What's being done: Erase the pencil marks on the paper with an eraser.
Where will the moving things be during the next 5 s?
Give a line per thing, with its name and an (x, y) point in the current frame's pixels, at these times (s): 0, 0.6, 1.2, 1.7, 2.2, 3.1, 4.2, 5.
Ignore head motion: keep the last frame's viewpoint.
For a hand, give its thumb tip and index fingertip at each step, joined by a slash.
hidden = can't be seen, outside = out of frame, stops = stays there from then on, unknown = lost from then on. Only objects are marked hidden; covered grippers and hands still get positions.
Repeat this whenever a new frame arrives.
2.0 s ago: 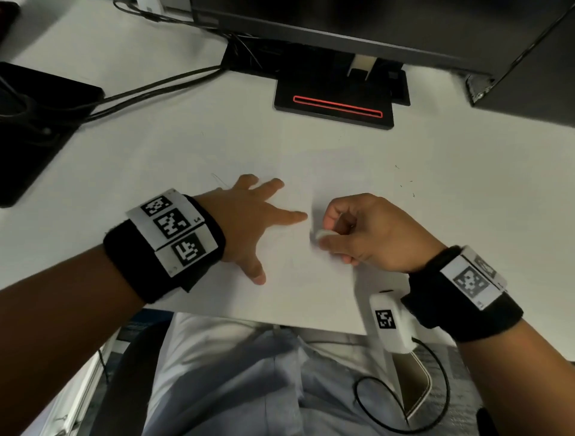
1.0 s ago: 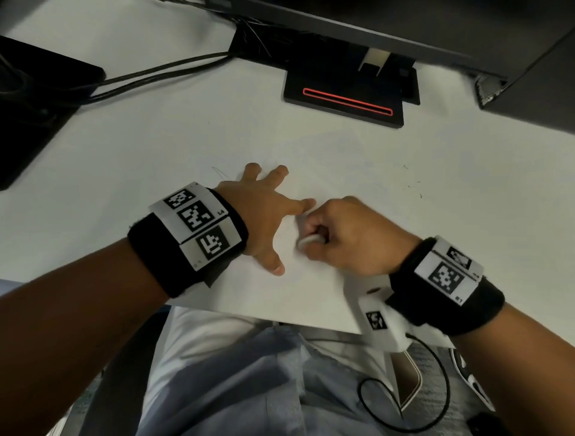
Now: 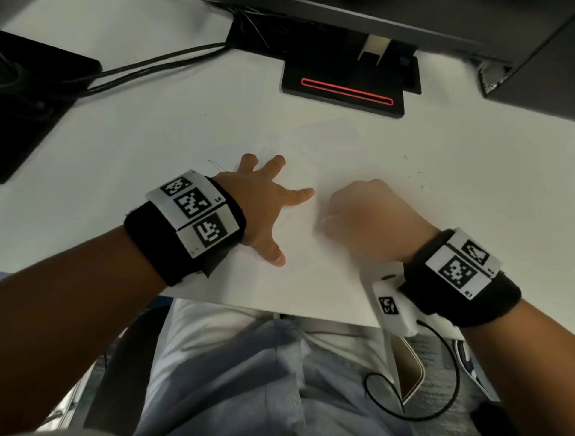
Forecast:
small white eraser: (323, 224) (331, 225) (430, 164) (423, 150) (312, 211) (310, 226) (280, 241) (278, 225)
left hand: (283, 262)/(312, 189) (282, 263)/(310, 188) (258, 277)/(276, 167) (255, 277)/(265, 173) (270, 270)/(286, 181) (270, 267)/(285, 178) (270, 266)/(285, 179) (268, 265)/(255, 164)
right hand: (329, 220)/(341, 229) (342, 219)/(353, 229) (426, 154)/(422, 158) (423, 145)/(414, 144) (314, 203)/(325, 215) (304, 225)/(321, 234) (279, 238)/(293, 243) (275, 224)/(290, 227)

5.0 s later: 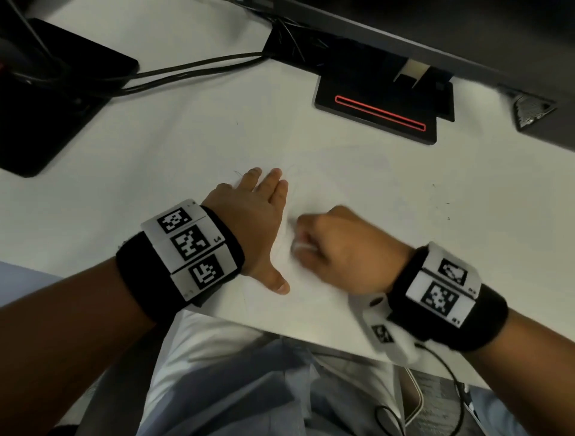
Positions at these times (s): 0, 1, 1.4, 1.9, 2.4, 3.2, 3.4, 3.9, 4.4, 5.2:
small white eraser: (302, 246) (379, 200) (323, 240) (336, 261) (337, 260) (329, 259) (294, 278) (326, 242) (300, 246) (437, 192)
left hand: (287, 286)/(282, 180) (274, 296)/(281, 180) (270, 305)/(289, 187) (288, 298)/(290, 183) (289, 296)/(287, 181) (292, 295)/(287, 181) (289, 297)/(286, 182) (289, 297)/(285, 182) (289, 297)/(286, 182) (280, 305)/(286, 184)
right hand: (298, 245)/(314, 251) (374, 194)/(374, 200) (317, 231)/(308, 241) (331, 256)/(351, 277) (335, 258)/(350, 278) (330, 249)/(346, 265) (292, 273)/(310, 289) (327, 234)/(340, 249) (300, 242)/(313, 258) (434, 180)/(425, 195)

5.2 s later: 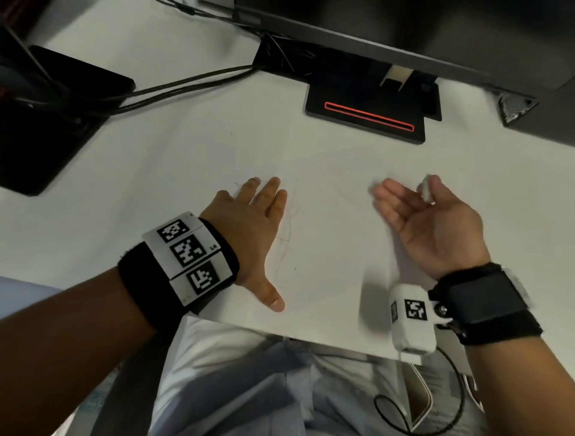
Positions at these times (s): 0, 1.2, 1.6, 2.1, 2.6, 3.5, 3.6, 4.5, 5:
small white eraser: (426, 189) (299, 228) (335, 202) (305, 236) (288, 249) (290, 220) (303, 204) (303, 214) (298, 207)
left hand: (281, 307)/(281, 190) (269, 287)/(280, 185) (286, 268)/(276, 198) (293, 263)/(286, 182) (291, 262)/(286, 182) (290, 262)/(270, 175) stops
right hand: (423, 178)/(415, 192) (292, 221)/(282, 236) (332, 195)/(337, 207) (305, 230)/(323, 250) (288, 243)/(306, 262) (291, 215)/(309, 235) (301, 197)/(318, 218) (300, 210)/(316, 228) (299, 201)/(318, 220)

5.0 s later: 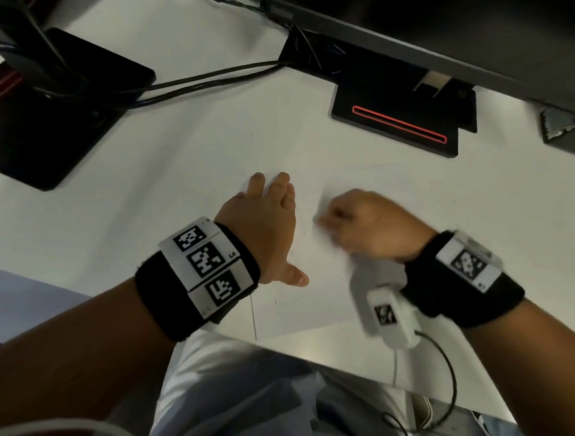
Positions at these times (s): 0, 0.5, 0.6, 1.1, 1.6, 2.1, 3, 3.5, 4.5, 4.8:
small white eraser: (318, 220) (299, 236) (312, 216) (300, 228) (323, 195) (327, 189) (301, 215) (314, 183) (291, 209) (293, 209)
left hand: (307, 278)/(289, 182) (306, 277)/(290, 184) (307, 277)/(290, 183) (307, 277)/(290, 183) (306, 278)/(289, 183) (306, 279)/(291, 182) (300, 231)/(311, 170) stops
right hand: (319, 214)/(338, 235) (298, 231)/(315, 250) (315, 211)/(331, 230) (301, 223)/(319, 242) (321, 188)/(335, 208) (329, 184)/(341, 204) (302, 209)/(320, 227) (314, 178)/(327, 198) (294, 202)/(317, 222) (293, 208)/(312, 229)

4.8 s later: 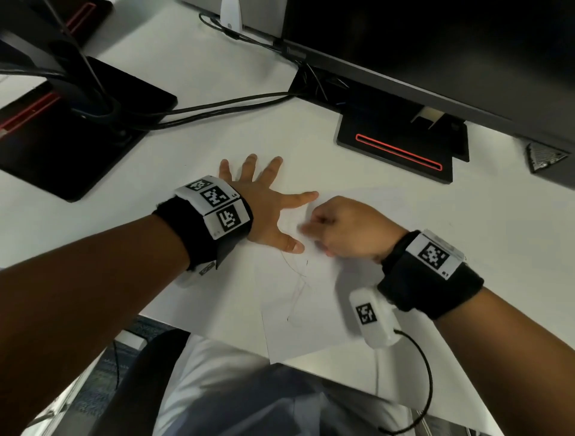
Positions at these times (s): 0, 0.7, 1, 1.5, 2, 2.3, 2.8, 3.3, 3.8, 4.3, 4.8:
small white eraser: (302, 227) (309, 206) (302, 207) (303, 206) (291, 239) (299, 239) (298, 244) (321, 230) (313, 225) (286, 233) (274, 238)
left hand: (307, 248)/(315, 189) (268, 253)/(306, 194) stops
right hand: (301, 225)/(319, 246) (308, 201)/(324, 223) (302, 204)/(321, 226) (302, 202)/(320, 223) (293, 230)/(318, 247) (301, 230)/(325, 246) (300, 237)/(325, 253) (318, 225)/(339, 246) (312, 220)/(334, 238) (286, 226)/(305, 245) (275, 230)/(294, 249)

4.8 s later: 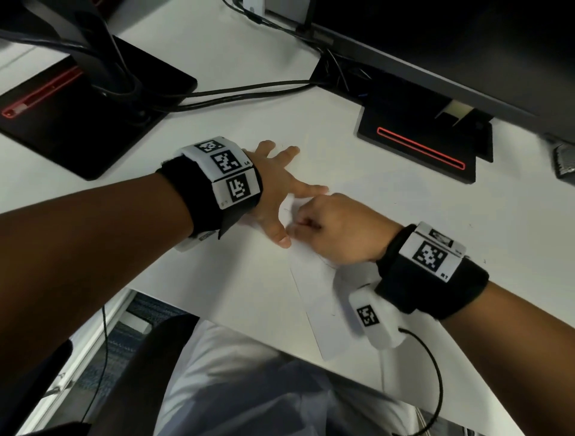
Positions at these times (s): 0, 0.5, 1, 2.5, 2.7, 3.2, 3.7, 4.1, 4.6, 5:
small white eraser: (290, 228) (286, 223) (282, 215) (352, 229) (333, 226) (337, 207) (313, 247) (320, 245) (324, 246) (311, 265)
white paper sheet with pencil marks: (368, 252) (368, 252) (368, 252) (376, 284) (379, 285) (376, 290) stops
left hand: (286, 245)/(323, 186) (287, 248)/(318, 185) (288, 247)/(308, 189) (303, 244)/(307, 201) (301, 284)/(303, 205) (290, 300)/(315, 202) (290, 306)/(323, 206) (292, 300)/(325, 199) stops
right hand: (292, 221)/(311, 240) (288, 217)/(305, 236) (286, 210)/(298, 226) (349, 225)/(368, 248) (332, 221)/(355, 237) (336, 199)/(359, 212) (314, 242)/(342, 249) (318, 238)/(344, 246) (323, 241)/(350, 253) (312, 260)/(341, 269)

